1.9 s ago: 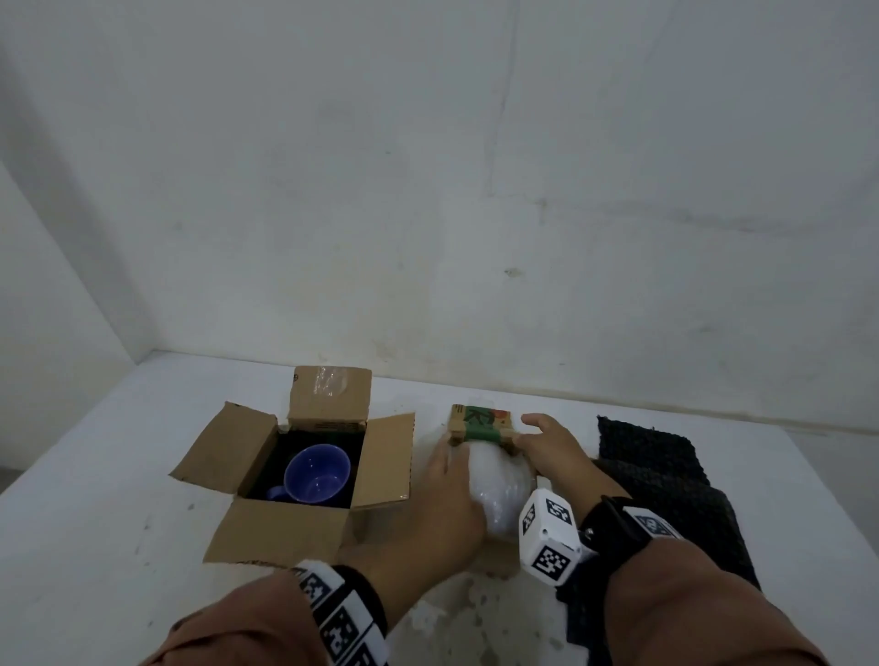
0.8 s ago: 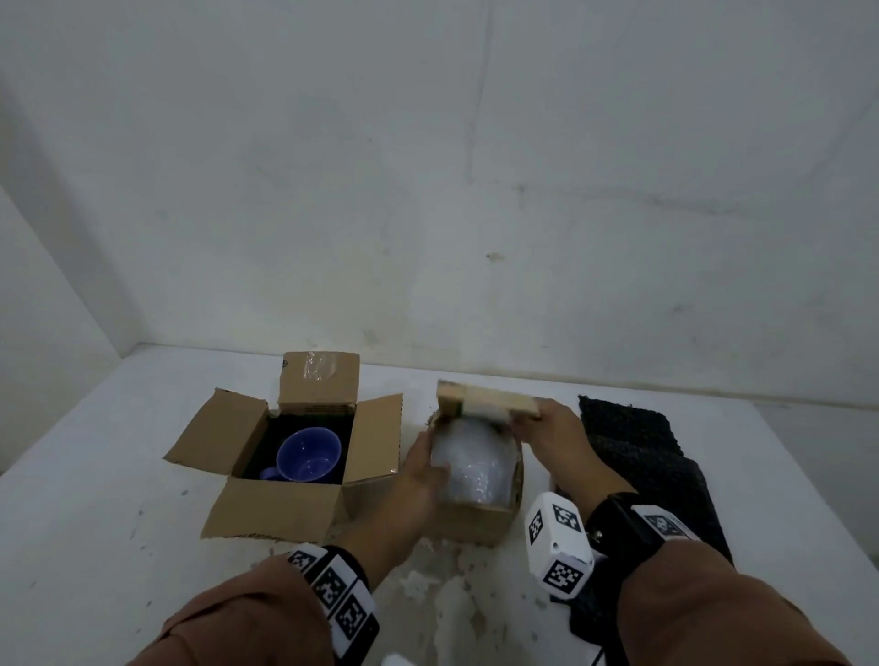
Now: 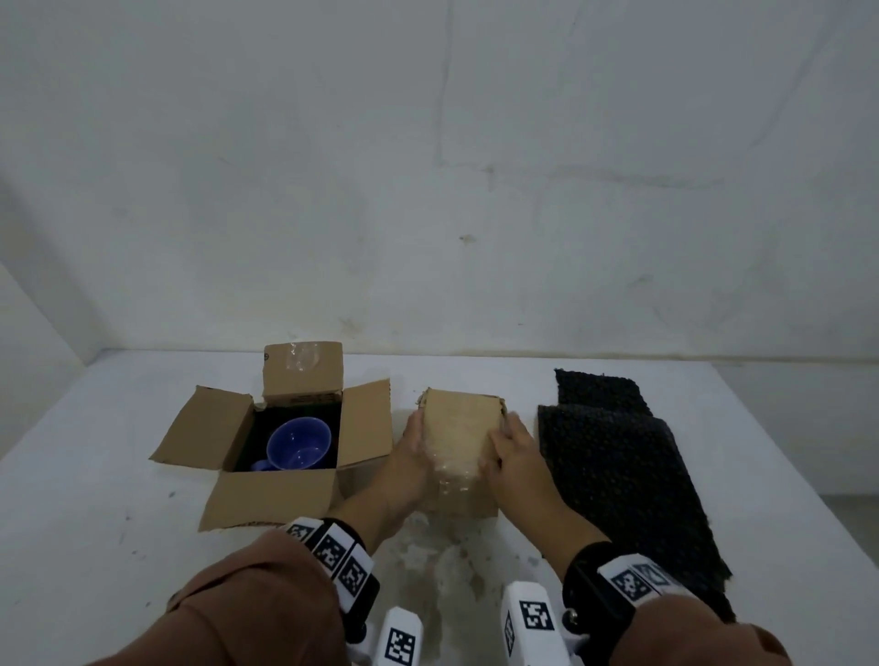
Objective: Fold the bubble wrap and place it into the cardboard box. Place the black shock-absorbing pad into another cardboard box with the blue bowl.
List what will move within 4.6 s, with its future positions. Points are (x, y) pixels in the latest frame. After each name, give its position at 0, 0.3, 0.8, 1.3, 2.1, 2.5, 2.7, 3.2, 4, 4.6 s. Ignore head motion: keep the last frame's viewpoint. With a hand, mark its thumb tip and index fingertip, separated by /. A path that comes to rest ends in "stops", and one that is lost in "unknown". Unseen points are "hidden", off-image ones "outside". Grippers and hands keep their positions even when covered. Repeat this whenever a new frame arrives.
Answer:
small taped cardboard box: (460, 450) (460, 451) (466, 450) (465, 438) (462, 430) (463, 429) (464, 430) (465, 434) (463, 434) (476, 447)
left hand: (439, 442)/(437, 405) (433, 455)/(427, 432) (430, 422)/(438, 408) (438, 400)/(447, 393) (453, 411)/(447, 383) (459, 422)/(445, 380) (456, 423)/(446, 380) (452, 436)/(444, 385) (432, 459)/(444, 424) (468, 461)/(464, 426)
right hand: (488, 452)/(493, 426) (482, 460)/(493, 424) (477, 429)/(498, 422) (482, 397)/(475, 391) (456, 417)/(471, 384) (457, 422)/(471, 381) (464, 422)/(471, 382) (468, 442)/(471, 387) (474, 460)/(472, 414) (514, 476)/(496, 436)

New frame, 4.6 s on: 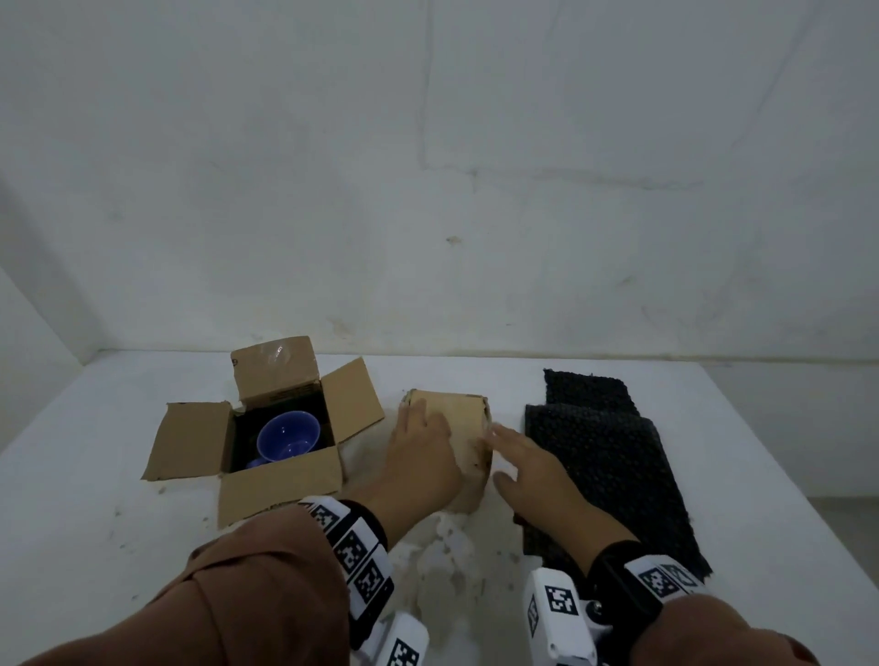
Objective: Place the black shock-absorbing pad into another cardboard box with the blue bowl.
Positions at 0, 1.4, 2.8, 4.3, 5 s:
small taped cardboard box: (457, 444) (443, 430) stops
black padding sheet: (610, 481) (580, 456) (244, 393) (272, 457) hidden
left hand: (450, 458)/(447, 424) (556, 432)/(549, 428) (225, 373)/(233, 362) (255, 459)/(279, 447) (252, 462)/(264, 473)
right hand: (496, 473)/(479, 434) (603, 447)/(612, 435) (299, 376)/(282, 361) (308, 438)/(300, 447) (315, 453)/(305, 464)

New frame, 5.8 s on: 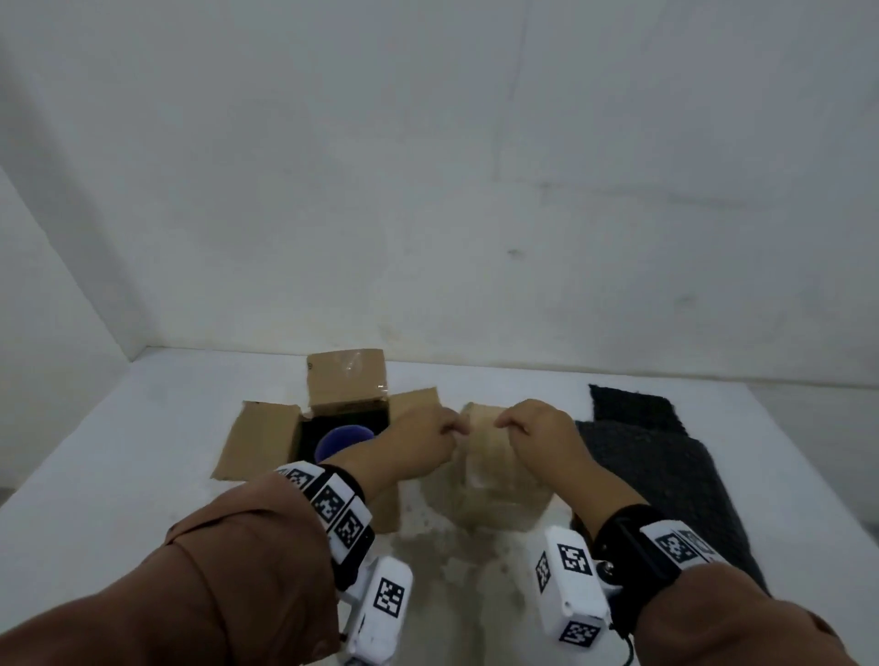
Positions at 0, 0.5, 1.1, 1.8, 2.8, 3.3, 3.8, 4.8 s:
dark gray padding sheet: (662, 485) (655, 501) (631, 490) (453, 429) (392, 408) (370, 396) (329, 411) (325, 434)
left hand: (456, 430)/(470, 434) (606, 521)/(619, 527) (633, 463)/(631, 468) (394, 389)/(403, 354) (313, 352)/(342, 347) (294, 391)/(314, 386) (295, 428)/(305, 408) (300, 447)/(305, 434)
right hand: (515, 425)/(495, 422) (653, 560)/(638, 550) (675, 491)/(677, 508) (516, 414)/(495, 373) (426, 376)/(397, 373) (397, 378)/(375, 375) (342, 396)/(323, 394) (327, 431)/(314, 438)

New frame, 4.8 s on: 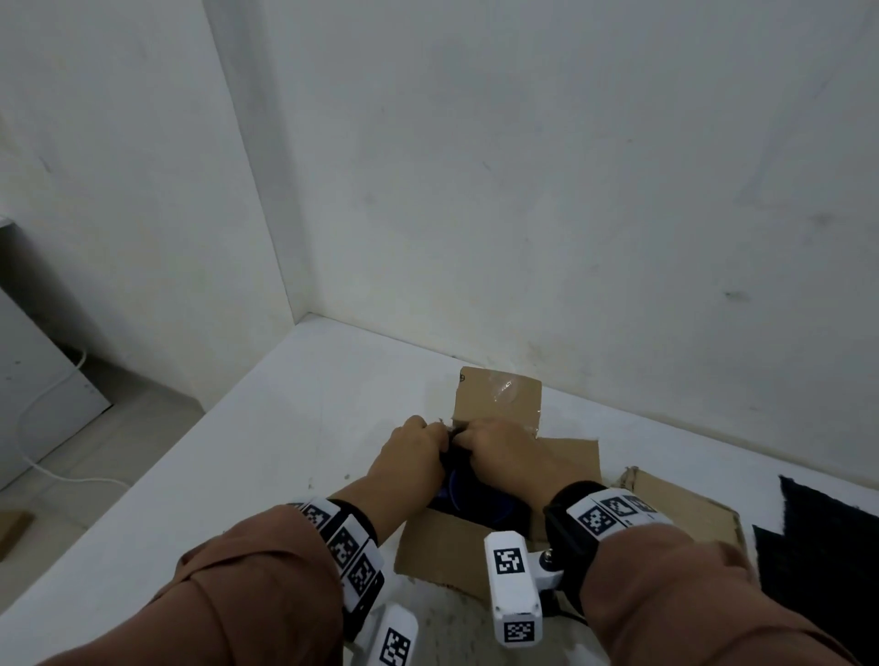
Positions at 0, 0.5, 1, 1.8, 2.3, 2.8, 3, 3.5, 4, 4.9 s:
black padding sheet: (831, 584) (831, 584) (831, 584) (803, 632) (797, 631) (788, 610) (745, 583) (619, 454) (533, 403) (527, 429)
left hand: (434, 460)/(440, 446) (438, 468)/(443, 460) (474, 451)/(481, 448) outside outside outside (873, 594)/outside (656, 488)/(670, 426) (542, 395)/(550, 391) (490, 418)/(502, 389)
right hand: (464, 452)/(448, 452) (465, 465)/(460, 466) (550, 447)/(515, 425) outside outside outside outside (802, 509)/(783, 495) (616, 423)/(597, 396) (534, 455)/(553, 387)

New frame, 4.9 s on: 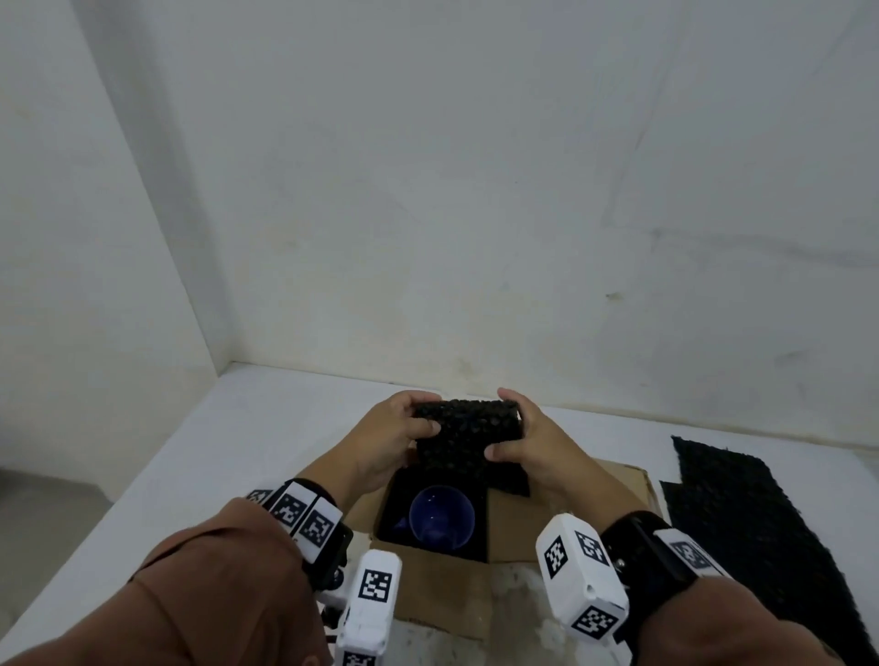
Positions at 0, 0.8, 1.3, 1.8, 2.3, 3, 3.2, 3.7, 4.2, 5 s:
black padding sheet: (468, 439) (465, 458) (459, 478) (457, 474) (459, 482) hidden hidden hidden hidden hidden
black padding sheet: (762, 542) (762, 542) (762, 542) (762, 542) (762, 542) (762, 542) (751, 578) (734, 582) (717, 560) (501, 450)
left hand: (437, 430)/(444, 402) (444, 470)/(455, 470) (419, 490)/(431, 489) (428, 469)/(433, 473) (426, 478)/(430, 482) (677, 502)/(691, 500) (742, 570)/(752, 569) (743, 587)/(733, 598) (748, 533)/(744, 515) (437, 427)/(441, 406)
right hand: (481, 455)/(487, 392) (473, 471)/(471, 469) (466, 505)/(471, 492) (481, 493)/(478, 487) (475, 505)/(482, 501) (722, 555)/(698, 542) (759, 627)/(736, 612) (732, 622)/(713, 608) (793, 545)/(801, 543) (579, 417)/(578, 413)

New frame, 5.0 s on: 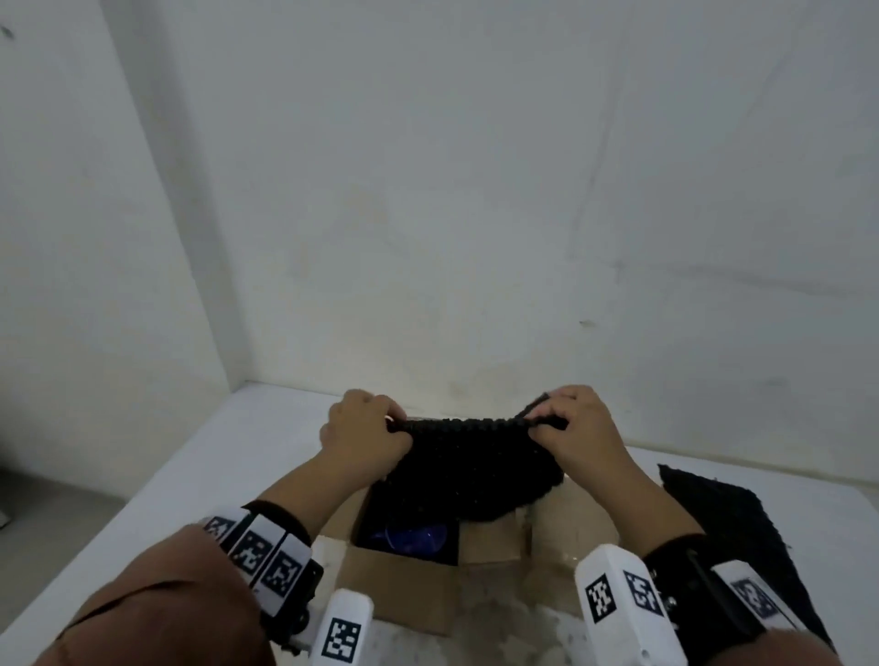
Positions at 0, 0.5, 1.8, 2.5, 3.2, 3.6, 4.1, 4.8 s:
black padding sheet: (470, 463) (426, 428) (411, 515) (423, 515) (410, 522) stops
long black padding sheet: (735, 536) (735, 536) (735, 536) (735, 536) (752, 608) (737, 603) (638, 551) (453, 418)
left hand: (401, 434)/(407, 417) (402, 397)/(414, 391) (372, 533)/(385, 481) (389, 512)/(410, 485) (694, 624)/(707, 629) (729, 604)/(727, 610) (639, 455)/(631, 410) (427, 415)/(431, 386)
right hand: (530, 429)/(524, 423) (444, 424)/(446, 407) (439, 548)/(444, 492) (456, 511)/(448, 469) (732, 657)/(727, 634) (728, 652)/(708, 651) (714, 501)/(721, 471) (503, 349)/(513, 341)

